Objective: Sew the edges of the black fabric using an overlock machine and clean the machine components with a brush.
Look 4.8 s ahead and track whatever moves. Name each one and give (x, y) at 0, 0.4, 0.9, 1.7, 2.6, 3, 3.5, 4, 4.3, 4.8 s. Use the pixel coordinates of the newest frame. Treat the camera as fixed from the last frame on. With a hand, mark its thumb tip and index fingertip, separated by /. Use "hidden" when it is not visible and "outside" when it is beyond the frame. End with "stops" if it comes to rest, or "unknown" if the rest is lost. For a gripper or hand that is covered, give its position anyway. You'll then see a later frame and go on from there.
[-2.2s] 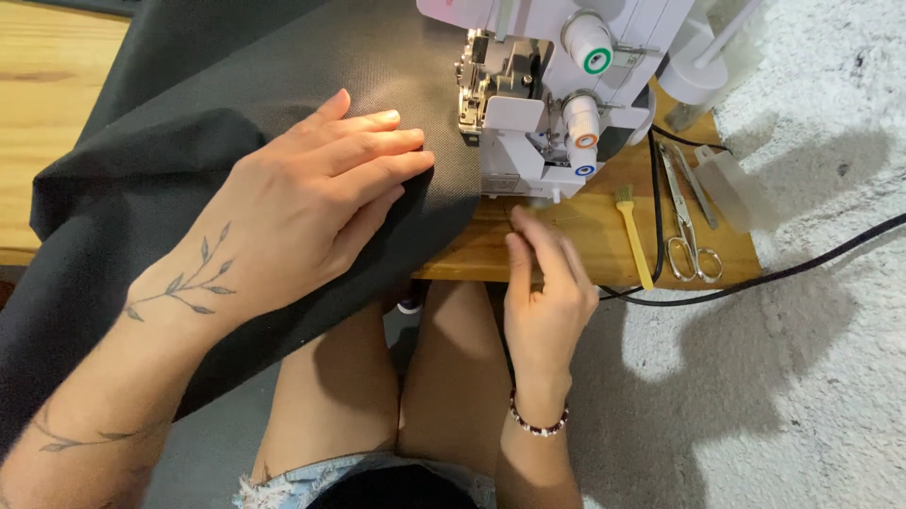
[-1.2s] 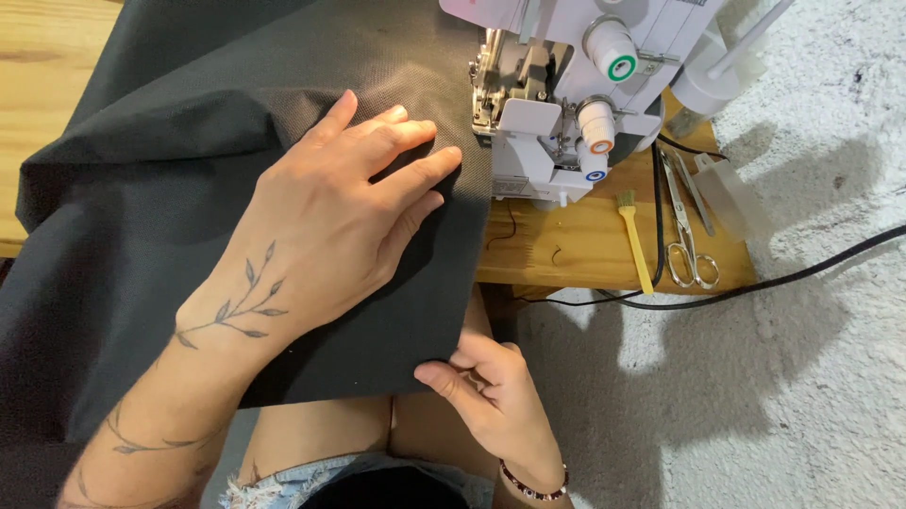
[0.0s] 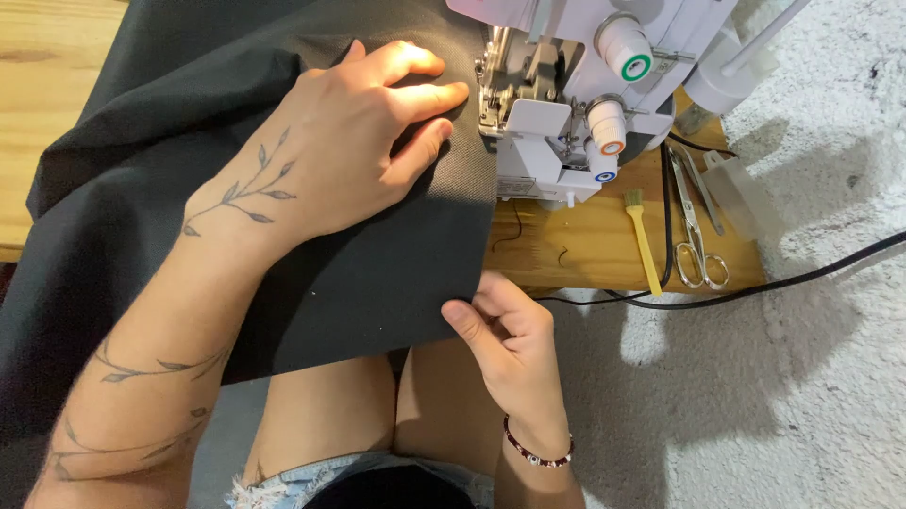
black fabric: (269, 198) (288, 210) (290, 195) (301, 197) (277, 72) (267, 87) (291, 67) (303, 124) (303, 124) (239, 173)
left hand: (444, 124)/(458, 96) (450, 102)/(463, 75) (450, 69)/(461, 60) (451, 31)/(437, 51) (426, 126)/(448, 108) (439, 91)/(466, 67) (448, 170)/(483, 145) (408, 297)/(420, 285) (344, 257)/(377, 246) (324, 299)/(372, 270)
right hand: (452, 304)/(442, 278) (461, 280)/(452, 255) (477, 259)/(480, 239) (486, 252)/(491, 279) (531, 192)/(520, 178) (487, 135)/(503, 129) (717, 157)/(713, 137) (804, 57)/(787, 46) (818, 69)/(801, 61) (500, 197)/(468, 182)

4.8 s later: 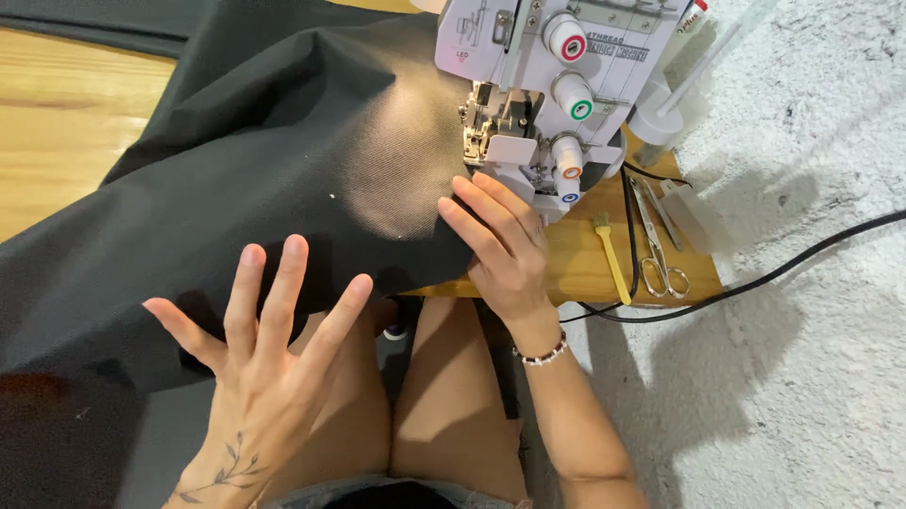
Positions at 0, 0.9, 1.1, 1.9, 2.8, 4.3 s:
black fabric: (255, 198) (277, 230) (282, 226) (298, 187) (292, 141) (277, 107)
left hand: (323, 308)/(367, 278) (290, 398)/(339, 345) (295, 386)/(341, 347) (309, 316)/(351, 304) (311, 244)/(351, 251) (356, 195)/(370, 159)
right hand: (474, 215)/(447, 203) (452, 366)/(444, 374) (455, 364)/(448, 372) (478, 327)/(457, 325) (482, 274)/(456, 273) (451, 223)/(459, 202)

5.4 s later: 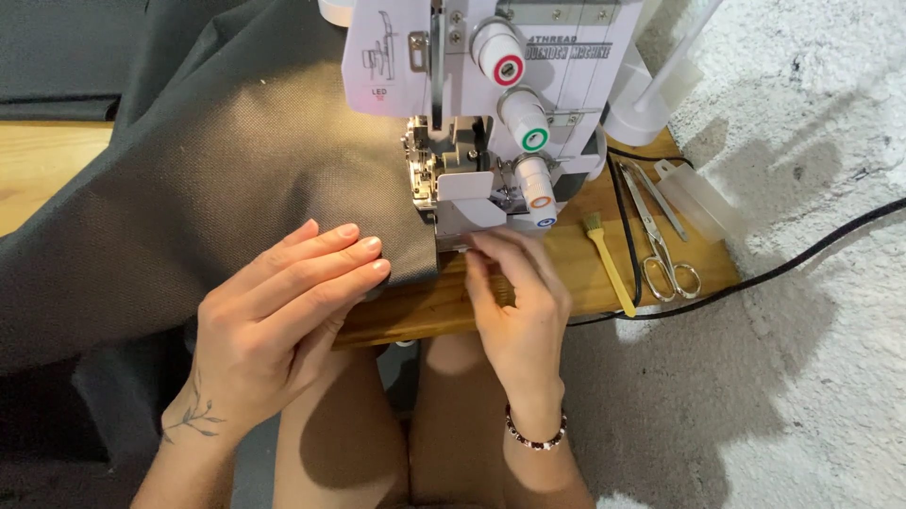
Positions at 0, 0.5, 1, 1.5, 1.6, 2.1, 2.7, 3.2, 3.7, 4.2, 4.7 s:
black fabric: (212, 198) (225, 198) (227, 199) (188, 190) (181, 196) (157, 193) (139, 179) (137, 173) (161, 161) (190, 134) (76, 211)
silver scissors: (657, 245) (657, 245) (657, 245) (657, 245) (657, 245) (657, 245) (657, 245) (657, 245) (657, 244) (662, 264) (725, 316)
left hand: (348, 295)/(383, 272) (359, 286)/(385, 271) (386, 307)/(404, 275) (401, 331)/(409, 257) (406, 328)/(407, 254) (407, 311)/(407, 223) (410, 295)/(396, 196) (410, 290)/(395, 169) (415, 311)/(385, 144) (372, 303)/(340, 151) (197, 223)/(290, 160)
right hand: (468, 256)/(471, 237) (466, 253)/(475, 243) (472, 275)/(476, 266) (484, 278)/(489, 273) (491, 274)/(495, 271) (492, 271)/(495, 270) (491, 273)/(495, 272) (502, 274)/(506, 272) (676, 276)/(683, 286) (667, 315)/(663, 316) (694, 364)/(707, 379)

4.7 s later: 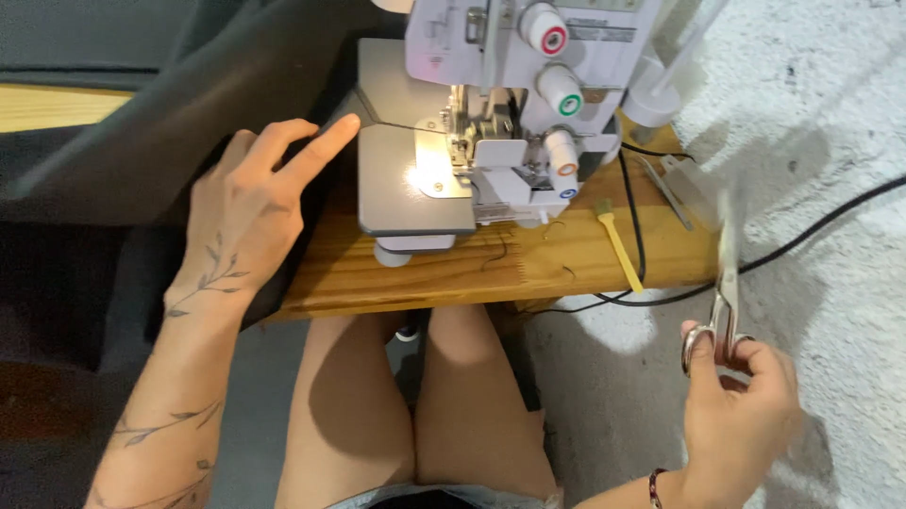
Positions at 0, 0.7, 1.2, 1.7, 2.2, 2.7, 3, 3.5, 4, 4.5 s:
black fabric: (163, 156) (95, 160) (76, 182) (70, 174) (48, 178) (74, 188) (101, 192) (129, 198) (124, 201) (129, 191)
silver scissors: (726, 294) (377, 308) (373, 295) (370, 284) (364, 268) (376, 261) (404, 285) (388, 270) (399, 275) (453, 295)
left hand: (258, 180)/(347, 125) (188, 204)/(277, 133) (145, 222)/(236, 138) (136, 202)/(216, 118) (117, 207)/(189, 132) (128, 193)/(194, 148) (144, 198)/(203, 162) (174, 198)/(163, 240) (177, 200)/(150, 255) (201, 200)/(213, 184)
right hand: (698, 337)/(709, 351) (385, 377)/(371, 380) (363, 338)/(363, 365) (369, 328)/(354, 359) (366, 312)/(350, 342) (345, 299)/(348, 335) (365, 306)/(359, 351) (340, 326)/(348, 354) (362, 339)/(355, 340) (422, 329)/(417, 365)

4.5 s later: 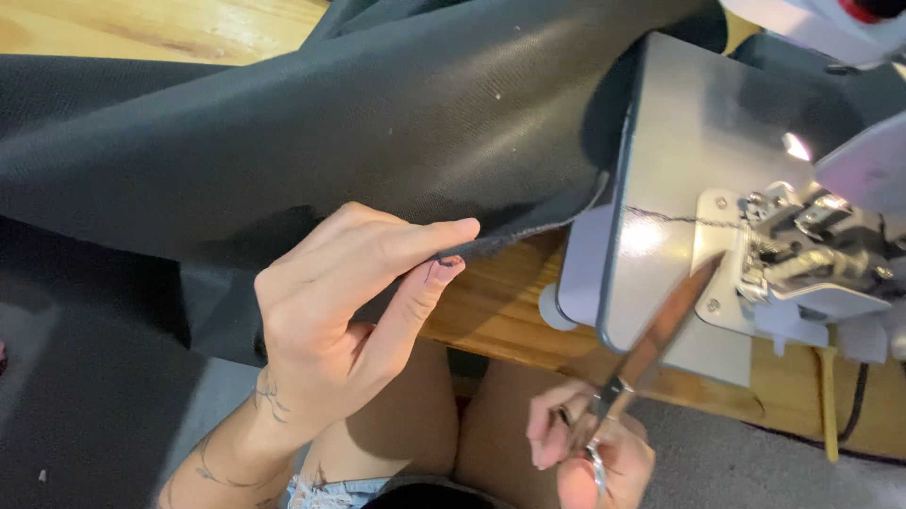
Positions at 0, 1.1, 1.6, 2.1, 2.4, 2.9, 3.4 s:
black fabric: (311, 156) (404, 146) (436, 202) stops
silver scissors: (623, 385) (897, 416) (885, 365) stops
left hand: (445, 254)/(465, 232) (551, 284)/(572, 279) outside/(698, 499) (702, 434)/(752, 363) (667, 401)/(731, 382) (666, 409)/(709, 415) outside
right hand: (594, 435)/(557, 454) (895, 439)/(905, 469) (794, 433)/(804, 415) (813, 436)/(805, 430) (794, 346)/(820, 351) (874, 387)/(872, 395) outside

